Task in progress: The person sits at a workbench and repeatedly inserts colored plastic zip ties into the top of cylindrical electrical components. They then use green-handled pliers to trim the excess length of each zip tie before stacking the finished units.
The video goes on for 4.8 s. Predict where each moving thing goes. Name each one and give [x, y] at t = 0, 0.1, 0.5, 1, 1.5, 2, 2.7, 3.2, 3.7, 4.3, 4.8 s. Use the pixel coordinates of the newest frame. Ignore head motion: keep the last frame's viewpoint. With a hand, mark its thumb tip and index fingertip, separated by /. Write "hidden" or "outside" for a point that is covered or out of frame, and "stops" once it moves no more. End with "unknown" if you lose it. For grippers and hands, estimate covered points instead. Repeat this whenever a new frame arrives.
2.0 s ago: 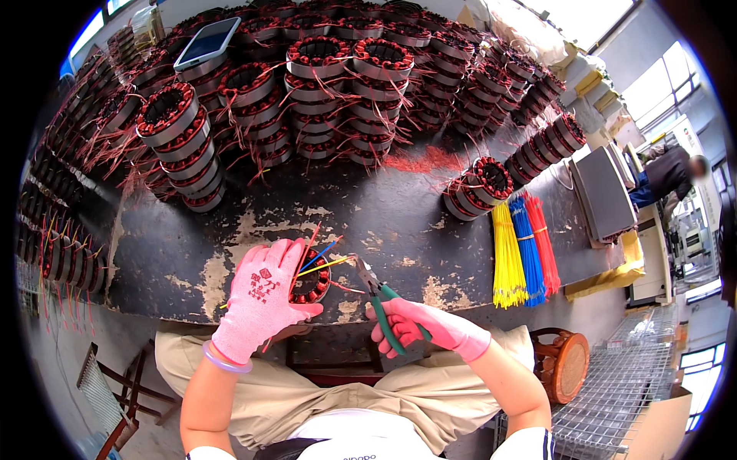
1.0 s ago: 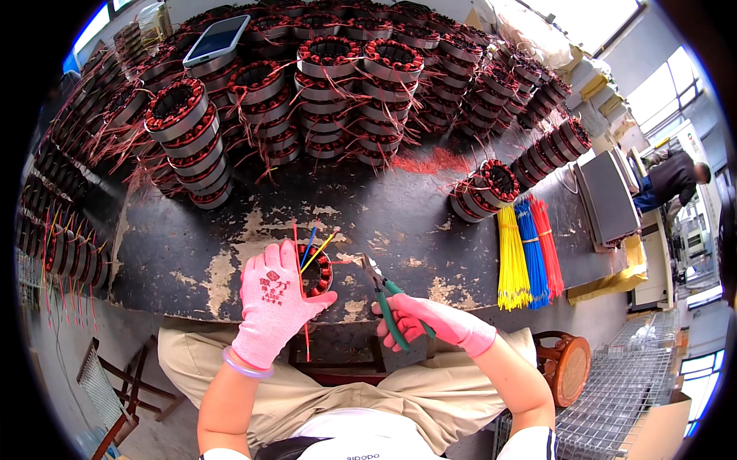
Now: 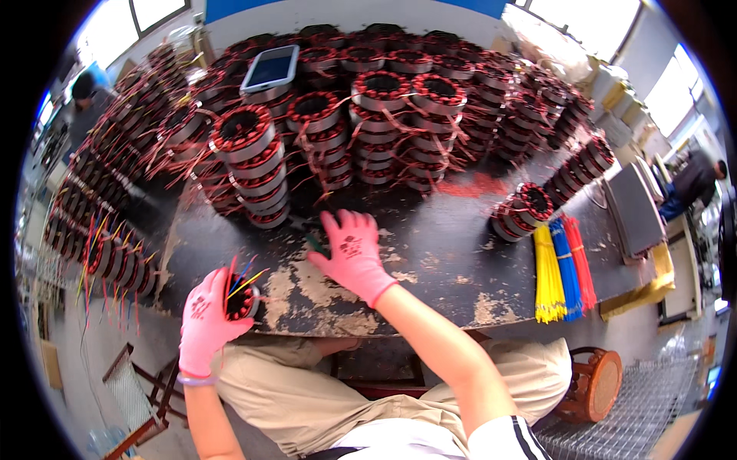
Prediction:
red-wound cylindrical stator: [236, 298] [233, 302] [231, 305] [202, 303] [75, 253] [85, 245] [80, 246] [82, 244] [82, 244] hidden hidden
red-wound cylindrical stator: [533, 202] [533, 202] [533, 202] [533, 202] [533, 202] [533, 202] [533, 202] [522, 201] [453, 286] [431, 293] [421, 300]
left hand: [245, 322]/[223, 269] [242, 328]/[221, 274] [239, 332]/[216, 276] [225, 329]/[191, 275] [90, 264]/[67, 231] [99, 255]/[78, 224] [90, 247]/[74, 226] [67, 253]/[50, 242] [308, 328]/[307, 307] [423, 321]/[438, 301] [419, 327]/[432, 303]
right hand: [313, 255]/[328, 213] [319, 266]/[325, 222] [407, 262]/[400, 228] [414, 302]/[407, 270] [415, 298]/[408, 270] [420, 298]/[413, 270] [421, 296]/[415, 270] [521, 225]/[526, 199] [432, 316]/[446, 307] [538, 314]/[541, 333] [541, 299]/[546, 303]

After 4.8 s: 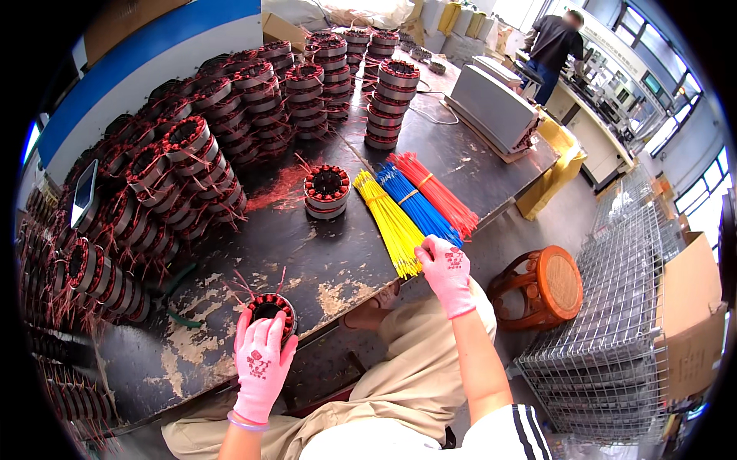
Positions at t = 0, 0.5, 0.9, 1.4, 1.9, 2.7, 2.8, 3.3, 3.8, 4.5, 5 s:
red-wound cylindrical stator: [271, 316] [260, 330] [256, 328] [261, 349] stops
yellow zip tie: [415, 244] [435, 235] [230, 355] [240, 334] [239, 345] [235, 344] [236, 344] [237, 345] [239, 343] stops
yellow zip tie: hidden [411, 285] [411, 285] [425, 263] hidden hidden hidden hidden hidden hidden hidden
left hand: [290, 340]/[282, 314] [268, 362]/[264, 338] [267, 352]/[271, 339] [262, 322]/[263, 309] [265, 339]/[267, 324] [261, 329]/[261, 311] [259, 329]/[259, 310] [260, 327]/[256, 310] [263, 327]/[260, 313] [259, 327]/[256, 309] [271, 332]/[265, 317]
right hand: [416, 249]/[425, 250] [459, 263]/[464, 265] [346, 333]/[345, 326] [433, 279]/[440, 284] [418, 242]/[426, 232] [291, 326]/[290, 317] [283, 321]/[286, 319] [288, 319]/[285, 318] [294, 315]/[289, 312] [278, 330]/[271, 319] [292, 324]/[287, 315]

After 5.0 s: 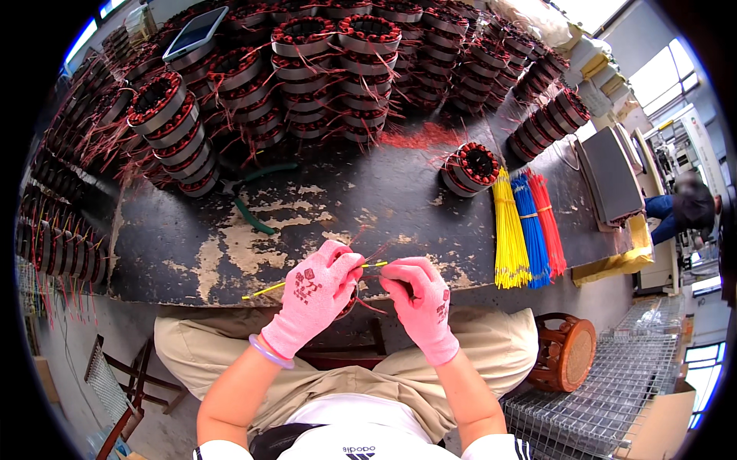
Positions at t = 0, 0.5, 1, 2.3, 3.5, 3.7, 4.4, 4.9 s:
left hand: [353, 277]/[358, 259] [367, 283]/[368, 271] [367, 283]/[369, 273] [365, 287]/[369, 277] [371, 300]/[376, 288] [365, 296]/[371, 285] stops
right hand: [383, 280]/[386, 270] [389, 272]/[384, 264] [390, 282]/[397, 255] [381, 285]/[377, 295] [399, 294]/[394, 307] [407, 320]/[422, 316] [383, 296]/[396, 282] [386, 295]/[393, 287]

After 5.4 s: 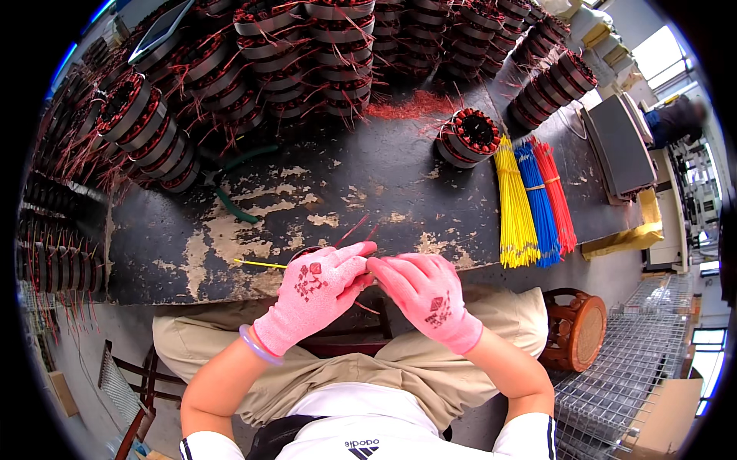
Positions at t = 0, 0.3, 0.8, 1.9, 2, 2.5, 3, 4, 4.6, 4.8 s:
blue zip tie: hidden hidden hidden hidden hidden [544, 210] [567, 236] [298, 266] [289, 264] [289, 267]
left hand: [363, 280]/[364, 271] [361, 278]/[365, 267] [340, 255]/[343, 238] [333, 247]/[338, 229] unknown
right hand: [382, 283]/[376, 269] [388, 287]/[371, 269] [393, 279]/[386, 258] [567, 242]/[562, 242] [569, 238]/[563, 239] [560, 235]/[560, 239] [579, 281]/[579, 283] [369, 260]/[367, 253] [376, 268]/[373, 257] [375, 260]/[370, 253]

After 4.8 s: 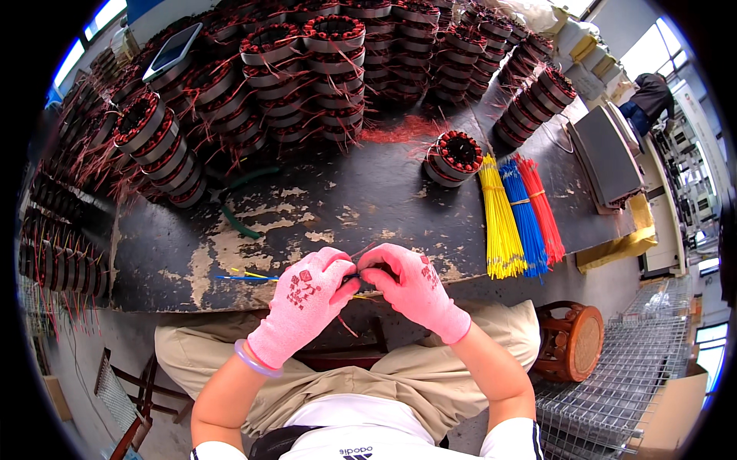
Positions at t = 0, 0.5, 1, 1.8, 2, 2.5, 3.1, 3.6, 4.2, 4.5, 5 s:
blue zip tie: [288, 278] [302, 280] stops
left hand: [353, 285]/[350, 272] [352, 286]/[354, 277] [354, 289]/[357, 278] [357, 292]/[358, 282] [358, 292]/[359, 282] [358, 290]/[359, 282] [357, 295]/[360, 286] stops
right hand: [368, 273]/[363, 267] [372, 286]/[369, 264] [374, 294]/[369, 275] [375, 295]/[372, 290] [369, 294]/[374, 280] [373, 292]/[374, 267] [372, 285]/[369, 300] [374, 296]/[381, 287] [367, 296]/[372, 283] [376, 295]/[382, 279] [376, 302]/[378, 297]

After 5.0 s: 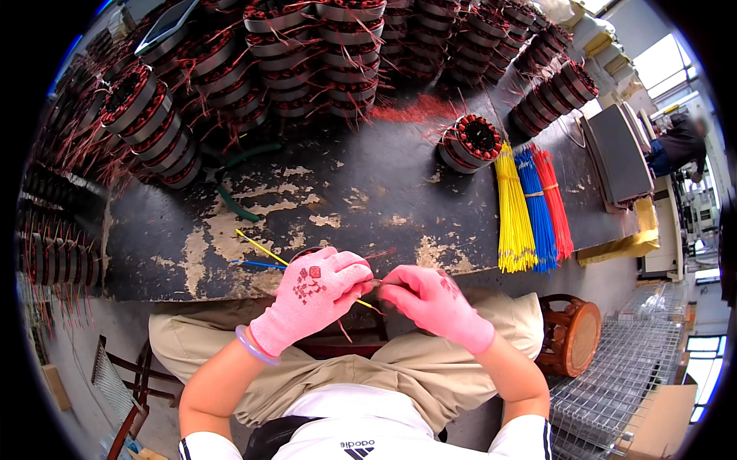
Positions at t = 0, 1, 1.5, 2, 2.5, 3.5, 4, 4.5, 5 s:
red zip tie: hidden hidden hidden hidden [546, 206] [422, 290] [299, 266] [290, 258] [296, 265]
left hand: [359, 286]/[364, 278] [361, 284]/[364, 275] [343, 259]/[358, 237] [334, 258]/[346, 234] [334, 258]/[346, 235] [424, 308]/[423, 290] [338, 258]/[346, 233] [344, 264]/[352, 249] [356, 268]/[358, 256]
right hand: [382, 291]/[384, 286] [384, 290]/[370, 273] [382, 283]/[363, 268] [563, 252]/[561, 261] [554, 247]/[559, 259] [484, 315]/[495, 312] [356, 255]/[352, 255] [379, 270]/[378, 258] [377, 260]/[372, 252]

